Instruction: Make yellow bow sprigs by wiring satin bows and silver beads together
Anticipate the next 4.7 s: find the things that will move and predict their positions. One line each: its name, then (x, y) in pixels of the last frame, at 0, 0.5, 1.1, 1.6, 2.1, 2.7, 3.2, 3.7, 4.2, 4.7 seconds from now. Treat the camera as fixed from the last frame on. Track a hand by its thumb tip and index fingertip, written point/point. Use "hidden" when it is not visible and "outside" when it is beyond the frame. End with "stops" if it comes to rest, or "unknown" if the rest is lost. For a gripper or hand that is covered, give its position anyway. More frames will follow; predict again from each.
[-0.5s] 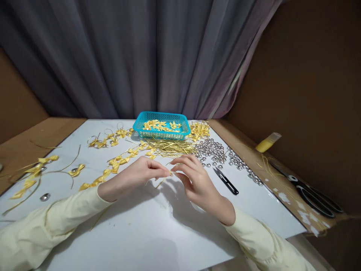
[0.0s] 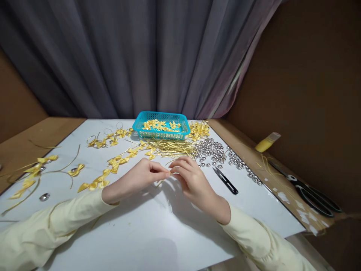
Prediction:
left hand: (170, 175)/(168, 182) (172, 172)/(174, 176) (171, 171)/(173, 173) (171, 169)/(172, 173) (171, 172)/(169, 178) (174, 184)/(169, 193) (168, 179)/(164, 189) (171, 182)/(164, 194) (171, 167)/(164, 180) (175, 174)/(175, 182)
right hand: (176, 173)/(169, 178) (180, 172)/(174, 176) (179, 168)/(179, 173) (178, 168)/(176, 162) (171, 176)/(178, 183) (170, 185)/(178, 193) (177, 178)/(181, 190) (174, 188)/(168, 196) (173, 173)/(165, 187) (176, 137)/(178, 138)

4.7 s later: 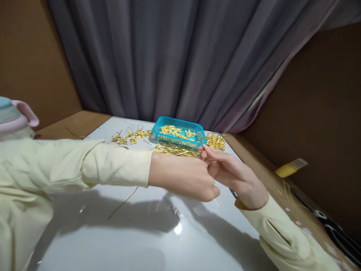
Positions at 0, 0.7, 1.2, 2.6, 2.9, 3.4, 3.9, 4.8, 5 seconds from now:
yellow satin bow: hidden hidden (116, 177) (178, 186) (179, 189) (179, 194) (177, 201) (180, 198) (182, 186)
gold wire strand: hidden hidden (244, 200) hidden hidden (178, 187) (182, 183) (179, 188) (177, 191)
threaded sewing needle: hidden (248, 119) (266, 160) hidden hidden hidden hidden hidden hidden
left hand: (196, 183)/(194, 191) (202, 188)/(206, 197) (123, 171)/(124, 173) (176, 186)/(173, 181) (175, 188)/(172, 187) (173, 196)/(168, 198) (172, 201)/(166, 203) (174, 195)/(170, 196) (172, 182)/(173, 173)
right hand: (202, 147)/(204, 149) (243, 130)/(244, 127) (265, 175)/(260, 167) (184, 183)/(182, 189) (185, 187)/(183, 195) (183, 191)/(183, 197) (183, 203)/(183, 209) (185, 202)/(188, 203) (184, 192)/(188, 195)

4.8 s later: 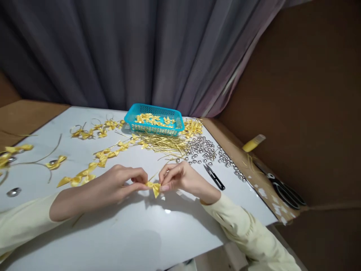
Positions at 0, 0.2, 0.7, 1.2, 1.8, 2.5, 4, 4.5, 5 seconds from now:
yellow satin bow: (153, 187) (156, 174) (151, 180) (151, 180) (150, 178) stops
gold wire strand: (152, 178) (151, 180) (154, 175) (157, 169) stops
left hand: (148, 185)/(145, 186) (145, 172)/(147, 163) (155, 182)/(161, 178) (153, 177)/(152, 180) (151, 174)/(152, 185) (150, 179)/(149, 187) (149, 173)/(149, 183) stops
right hand: (157, 191)/(162, 191) (159, 180)/(162, 182) (157, 179)/(156, 181) (155, 180)/(156, 186) (166, 174)/(163, 184) (162, 195)/(157, 208) (152, 187)/(153, 204) stops

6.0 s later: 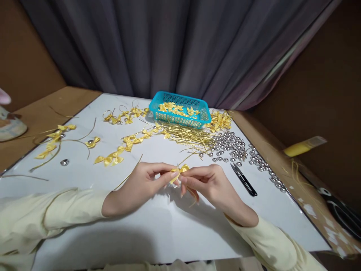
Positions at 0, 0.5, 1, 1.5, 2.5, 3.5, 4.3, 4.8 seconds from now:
yellow satin bow: (179, 172) (179, 174) (183, 185) (183, 186) (181, 187) (182, 198) (187, 195) (186, 196)
left hand: (177, 175)/(182, 178) (181, 169)/(177, 178) (183, 182)/(189, 182) (180, 184)/(180, 193) (182, 183)/(182, 197) (183, 193)/(179, 207) (192, 196)/(186, 206) (191, 196)/(186, 206)
right hand: (180, 177)/(180, 193) (188, 178)/(190, 179) (182, 171)/(191, 185) (182, 173)/(193, 187) (181, 167)/(191, 187) (223, 133)/(230, 147) (215, 157)/(220, 157) (209, 159)/(212, 160)

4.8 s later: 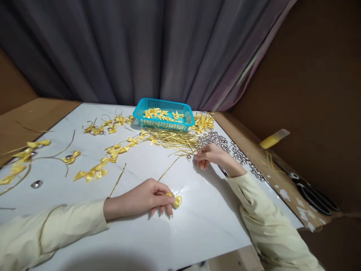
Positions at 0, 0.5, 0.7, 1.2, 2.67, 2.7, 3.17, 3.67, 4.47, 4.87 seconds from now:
yellow satin bow: (175, 200) (175, 201) (181, 187) (198, 166) (193, 162) (192, 164) (180, 170) (176, 161) (178, 161) (177, 165)
silver bead: hidden hidden hidden (204, 160) hidden hidden (305, 70) hidden (176, 163) (175, 169)
gold wire strand: hidden hidden hidden hidden hidden hidden (168, 180) (162, 181) (162, 182) (161, 184)
left hand: (179, 199)/(175, 210) (179, 199)/(175, 210) (183, 184)/(180, 192) (201, 164)/(197, 167) (194, 161)/(192, 167) (192, 163)/(190, 168) (178, 169)/(184, 179) (174, 160)/(182, 172) (175, 159)/(185, 157) (173, 160)/(184, 161)
right hand: (195, 160)/(198, 161) (197, 154)/(200, 156) (202, 153)/(206, 154) (207, 157)/(214, 160) (216, 137)/(216, 138) (219, 134)/(219, 135) (316, 58)/(327, 61) unknown

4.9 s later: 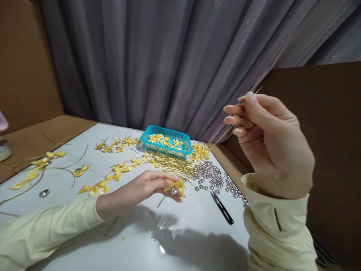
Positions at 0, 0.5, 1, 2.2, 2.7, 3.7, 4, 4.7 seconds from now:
yellow satin bow: (175, 187) (179, 198) (178, 199) (177, 194) (176, 192) (176, 192) (175, 188) (175, 187)
silver bead: (174, 190) (175, 197) (176, 204) (174, 201) (172, 200) (171, 201) (172, 201) (171, 217)
gold wire strand: (161, 202) (168, 192) (174, 182) (176, 184) (177, 183) (177, 183) (178, 182) (168, 197)
threaded sewing needle: (256, 93) (234, 100) hidden hidden hidden hidden hidden (177, 192)
left hand: (173, 182)/(182, 184) (184, 202)/(185, 200) (180, 198)/(183, 208) (180, 192)/(173, 200) (179, 186)/(173, 199) (179, 187)/(174, 200) (173, 189)/(173, 198) (165, 196)/(182, 192)
right hand: (243, 98)/(243, 100) (227, 103)/(225, 106) (227, 132)/(227, 137) (184, 200)/(185, 215) (183, 201)/(183, 212) (183, 200)/(184, 213) (182, 196)/(182, 209) (180, 196)/(180, 209)

